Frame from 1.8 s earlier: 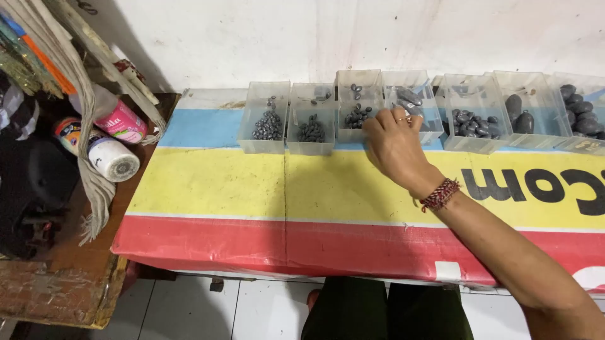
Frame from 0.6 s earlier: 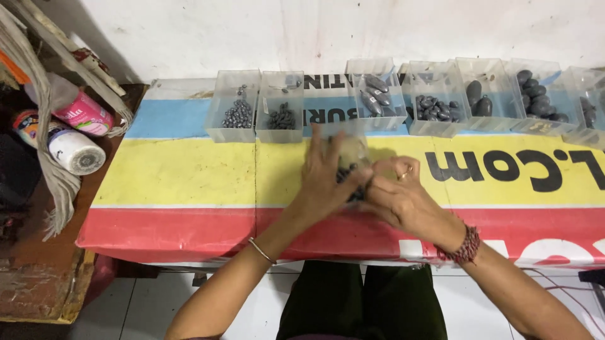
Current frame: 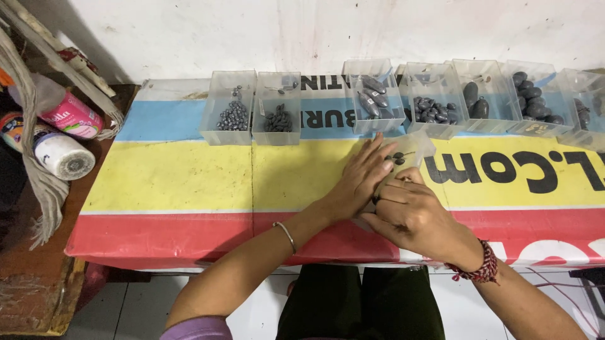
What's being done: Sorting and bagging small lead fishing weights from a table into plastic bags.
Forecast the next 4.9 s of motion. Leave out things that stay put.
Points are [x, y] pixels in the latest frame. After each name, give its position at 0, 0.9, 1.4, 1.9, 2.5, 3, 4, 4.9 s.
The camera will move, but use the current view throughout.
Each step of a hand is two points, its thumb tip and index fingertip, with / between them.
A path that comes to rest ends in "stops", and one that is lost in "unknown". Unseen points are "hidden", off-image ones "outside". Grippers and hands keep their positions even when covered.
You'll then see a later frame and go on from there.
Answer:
clear plastic bin: [397, 168] [382, 161] [395, 166] [439, 168] [325, 107] [329, 92] [327, 100] [327, 100]
pile of small oval lead weights: [380, 192] [367, 189] [359, 187] stops
left hand: [387, 167]/[398, 144] [356, 144]/[376, 124] [385, 171]/[391, 146] [395, 184]/[395, 167] [401, 185]/[395, 159] [398, 188]/[385, 172] [385, 158]/[389, 142] [364, 151]/[374, 143]
right hand: [363, 215]/[388, 224] [329, 168]/[346, 185] [333, 182]/[349, 187] [419, 143]/[427, 155] [320, 97]/[347, 118] [326, 111]/[351, 122] [395, 145]/[395, 142] [380, 157]/[383, 156]

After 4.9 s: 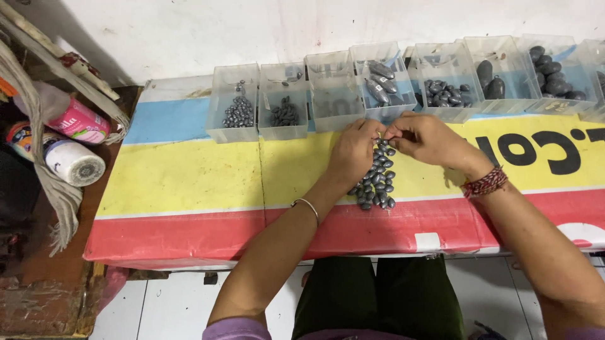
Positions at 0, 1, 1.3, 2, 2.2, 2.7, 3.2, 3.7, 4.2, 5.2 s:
small oval lead weight: hidden [377, 138] [383, 127] [384, 119] [384, 123] [384, 124] [366, 116] [342, 107] [330, 94] [330, 94]
small oval lead weight: hidden [386, 138] [393, 130] [397, 123] [396, 124] [394, 126] [373, 115] [347, 107] [395, 145] [390, 137]
left hand: [374, 139]/[384, 130] [373, 142]/[382, 121] [378, 134]/[384, 114] [381, 127]/[385, 115] [384, 131]/[387, 120] [381, 128]/[387, 119] [366, 118]/[366, 110] [343, 112]/[345, 103] [367, 132]/[370, 133] [380, 137]/[379, 134]
right hand: [391, 145]/[394, 143] [390, 146]/[386, 137] [395, 139]/[391, 126] [401, 126]/[396, 118] [400, 127]/[396, 118] [398, 129]/[395, 120] [375, 122]/[374, 111] [353, 108]/[349, 103] [400, 146]/[384, 139] [396, 140]/[387, 134]

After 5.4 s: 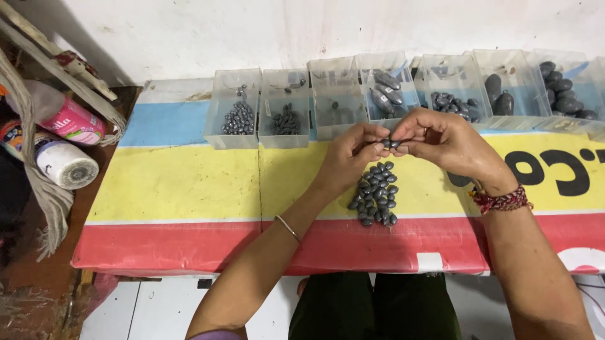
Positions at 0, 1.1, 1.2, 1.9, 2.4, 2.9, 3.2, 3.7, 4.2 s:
small oval lead weight: [394, 144] [394, 140] [395, 140] [384, 140] [394, 161] [390, 151] [390, 148] [372, 141] [346, 111]
left hand: [379, 144]/[386, 135] [383, 142]/[385, 130] [382, 143]/[384, 131] [375, 143]/[376, 136] [378, 169]/[377, 160] [386, 155]/[381, 144] [388, 154]/[381, 141] [369, 136]/[363, 133] [341, 116]/[341, 112]
right hand: [399, 148]/[393, 140] [396, 147]/[393, 132] [396, 148]/[394, 133] [386, 150]/[382, 138] [398, 172]/[392, 164] [391, 160]/[387, 146] [390, 158]/[388, 143] [371, 151]/[371, 135] [352, 114]/[348, 108]

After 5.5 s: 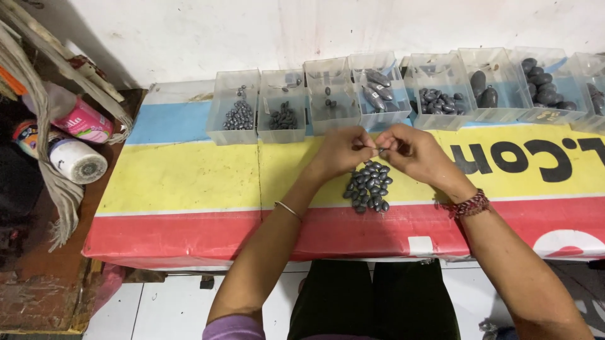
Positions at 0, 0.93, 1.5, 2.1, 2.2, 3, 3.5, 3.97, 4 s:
small oval lead weight: [381, 150] [397, 135] [397, 135] [401, 135] [400, 134] hidden hidden hidden hidden
left hand: [374, 152]/[373, 146] [387, 133]/[392, 124] [387, 132]/[392, 122] [393, 135]/[396, 125] [393, 136]/[395, 126] [370, 123]/[371, 119] [338, 117]/[336, 117] [365, 160]/[362, 162] [364, 162]/[363, 162]
right hand: [381, 160]/[380, 150] [397, 141]/[401, 127] [397, 141]/[402, 128] [401, 142]/[406, 129] [401, 141]/[405, 127] [389, 142]/[381, 128] [380, 159]/[373, 155] [381, 166]/[377, 161] [381, 166]/[377, 161]

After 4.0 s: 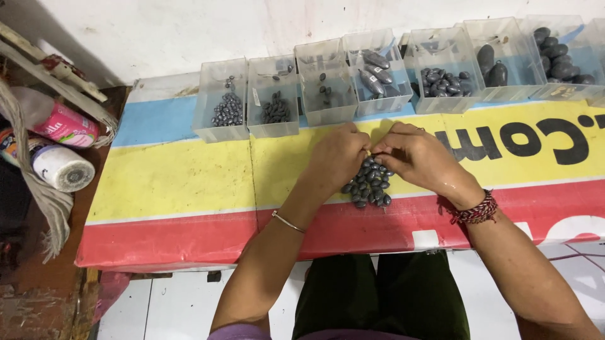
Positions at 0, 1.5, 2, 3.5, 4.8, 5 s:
small oval lead weight: hidden [394, 129] [395, 127] [355, 106] hidden hidden
left hand: [364, 152]/[362, 153] [395, 131]/[396, 119] [396, 131]/[397, 118] [358, 112]/[361, 103] [355, 148]/[364, 142] [371, 137]/[378, 126]
right hand: [381, 158]/[377, 152] [400, 141]/[410, 125] [397, 141]/[412, 126] [389, 134]/[384, 128] [374, 162]/[373, 154] [391, 142]/[387, 130]

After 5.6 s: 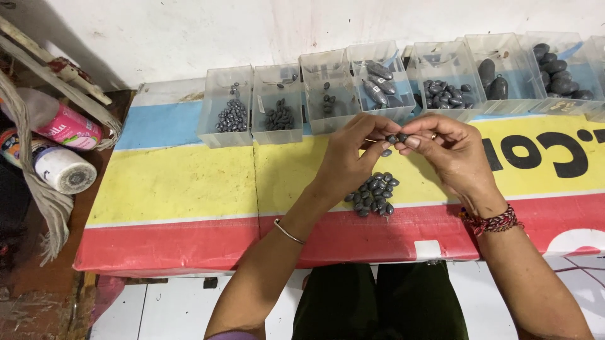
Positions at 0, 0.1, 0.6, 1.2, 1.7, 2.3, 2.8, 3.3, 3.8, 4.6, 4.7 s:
left hand: [386, 142]/[395, 130] [387, 143]/[395, 130] [390, 142]/[397, 129] [390, 143]/[397, 131] [389, 141]/[394, 127] [392, 135]/[394, 131] [382, 133]/[389, 127] [388, 131]/[390, 122] [394, 138]/[394, 126] [376, 125]/[375, 115] [356, 112]/[356, 105]
right hand: [406, 142]/[402, 131] [404, 145]/[402, 130] [405, 148]/[408, 133] [405, 148]/[408, 133] [403, 145]/[406, 129] [404, 144]/[405, 130] [405, 141]/[407, 126] [404, 142]/[405, 128] [404, 143]/[406, 130] [396, 139]/[389, 128] [398, 138]/[392, 130]

